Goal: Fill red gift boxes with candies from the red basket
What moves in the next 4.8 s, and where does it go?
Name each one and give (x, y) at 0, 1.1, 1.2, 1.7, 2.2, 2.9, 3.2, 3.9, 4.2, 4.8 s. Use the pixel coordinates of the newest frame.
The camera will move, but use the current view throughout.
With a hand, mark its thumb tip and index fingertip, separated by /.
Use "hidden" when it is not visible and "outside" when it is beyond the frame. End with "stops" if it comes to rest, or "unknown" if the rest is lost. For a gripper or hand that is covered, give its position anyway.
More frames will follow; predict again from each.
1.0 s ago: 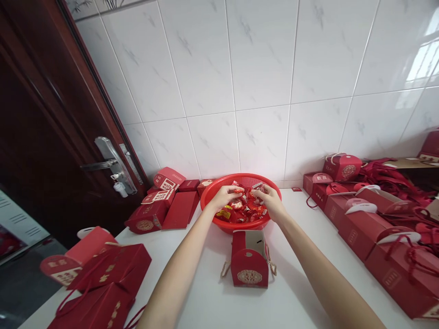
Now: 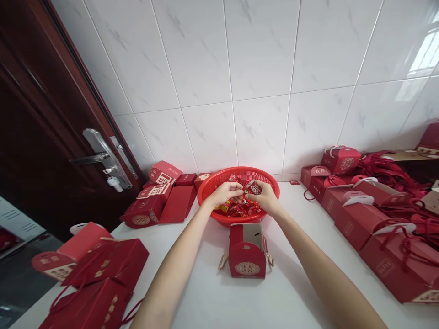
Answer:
dark red candy packets with patterned edges: (253, 189) (254, 190) (253, 190) (253, 190) (256, 188) (259, 186) (260, 185) stops
left hand: (248, 193)/(243, 193) (247, 193)/(246, 192) (246, 192)/(245, 192) (245, 191)/(244, 193) (239, 221)/(243, 216) (247, 204)/(245, 204) (242, 198)/(241, 198) (252, 208)/(251, 203) (244, 199)/(251, 199) (242, 212)/(249, 212)
right hand: (245, 194)/(249, 192) (243, 193)/(249, 192) (244, 189)/(249, 191) (242, 195)/(244, 189) (246, 190)/(251, 191) (249, 186)/(254, 188) (250, 185)/(256, 187) (250, 184)/(255, 186) stops

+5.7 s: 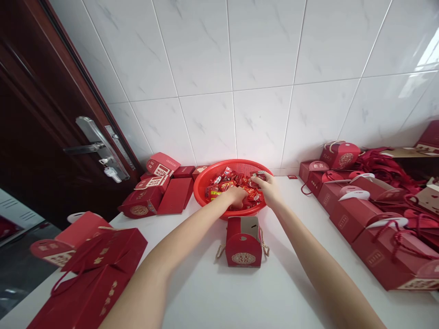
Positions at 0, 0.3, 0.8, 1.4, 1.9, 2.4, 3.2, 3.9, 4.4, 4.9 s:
red candy packet with round emblem: hidden hidden hidden hidden hidden hidden (245, 185) (247, 170) (235, 175) (233, 184)
left hand: (238, 208)/(243, 207) (240, 194)/(245, 188) (241, 184)/(245, 175) (241, 181)/(245, 171) (248, 180)/(248, 176) (248, 210)/(258, 201) (249, 189)/(243, 189) (249, 171)/(247, 167) (235, 180)/(230, 171) (245, 187)/(241, 176)
right hand: (251, 177)/(255, 178) (252, 175)/(255, 177) (251, 176)/(254, 176) (250, 176)/(254, 175) (251, 176)/(254, 174) (255, 173)/(258, 173) (255, 174)/(258, 174) (256, 172)/(258, 171) (245, 171)/(245, 170) (250, 169)/(250, 166)

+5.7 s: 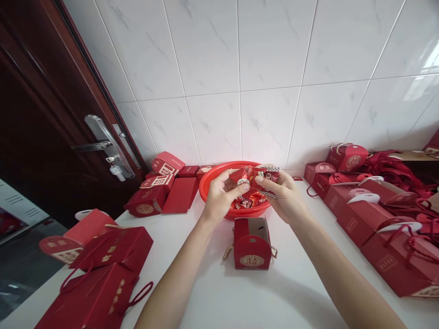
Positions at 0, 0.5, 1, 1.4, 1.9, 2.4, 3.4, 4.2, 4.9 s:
red gift box with gold emblem and twine handles: (252, 246) (252, 246) (252, 246) (252, 246) (252, 247) (245, 245) (262, 250) stops
dark red candy packets with patterned edges: (268, 179) (271, 174) (271, 180) (267, 181) (286, 186) (279, 196) (276, 202) (262, 216) (264, 223)
red candy packet with round emblem: (240, 179) (243, 181) (242, 177) (243, 179) (261, 190) (255, 207) (257, 215) (261, 243) (263, 248)
left hand: (253, 185)/(247, 172) (254, 183)/(249, 175) (250, 180)/(248, 176) (249, 183)/(243, 167) (256, 215)/(241, 225) (250, 225)/(233, 231) (249, 242)/(242, 239) (252, 267)/(252, 238) (250, 266)/(257, 228)
right hand: (255, 176)/(255, 172) (260, 172)/(261, 169) (262, 179)/(258, 178) (258, 182)/(251, 177) (272, 190)/(272, 191) (267, 205)/(264, 206) (266, 210)/(267, 210) (257, 225)/(260, 228) (255, 234)/(256, 224)

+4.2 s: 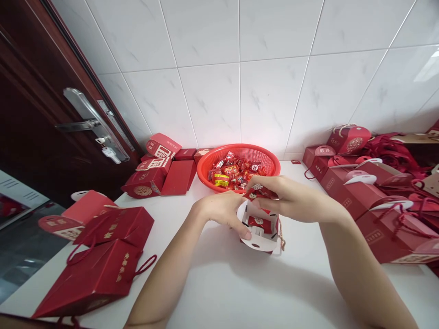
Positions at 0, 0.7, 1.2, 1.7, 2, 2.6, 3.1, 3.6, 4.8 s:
dark red candy packets with patterned edges: (261, 195) (263, 201) (262, 188) (261, 224) (259, 226) (259, 226) hidden hidden hidden
left hand: (250, 241)/(250, 216) (248, 240)/(255, 207) (248, 240)/(253, 210) (247, 240)/(253, 207) (247, 241)/(255, 205) (256, 240)/(249, 217) (260, 243)/(260, 210) (254, 221)/(251, 205) (248, 227)/(245, 213)
right hand: (255, 203)/(259, 205) (254, 212)/(255, 203) (253, 186)/(265, 188) (259, 205)/(255, 202) (264, 199)/(263, 198) (270, 211)/(268, 204) (263, 210)/(261, 199) (270, 211)/(272, 211) (264, 208)/(270, 207)

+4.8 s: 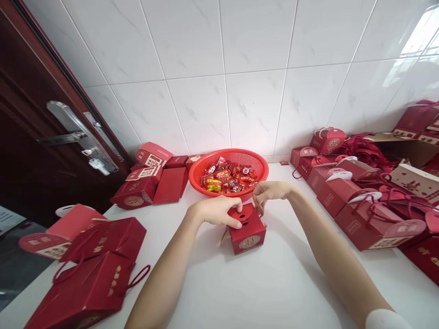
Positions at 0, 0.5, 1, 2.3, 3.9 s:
red gift box with gold emblem and twine handles: (246, 229) (245, 231) (255, 223) (276, 194) hidden
left hand: (240, 229)/(236, 216) (241, 232)/(239, 215) (235, 224)/(247, 210) (244, 178)/(247, 164) (244, 185)/(245, 188)
right hand: (254, 209)/(259, 208) (254, 195)/(252, 191) (262, 180)/(258, 184) (273, 160)/(273, 153) unknown

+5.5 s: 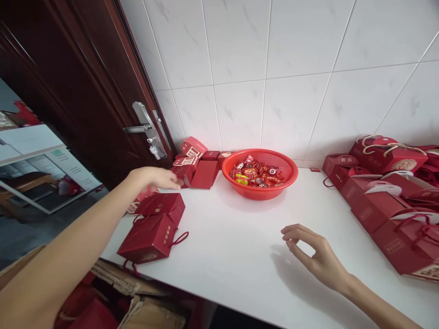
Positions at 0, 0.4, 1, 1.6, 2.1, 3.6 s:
dark red gift box with gold lettering and red cord handles: (163, 207) (196, 209) (255, 224) (275, 221) (280, 232) (262, 223)
right hand: (290, 241)/(283, 244) (286, 242)/(281, 246) (295, 224)/(287, 223) (294, 229)/(301, 207) (311, 222)/(306, 213) (292, 229)/(283, 208)

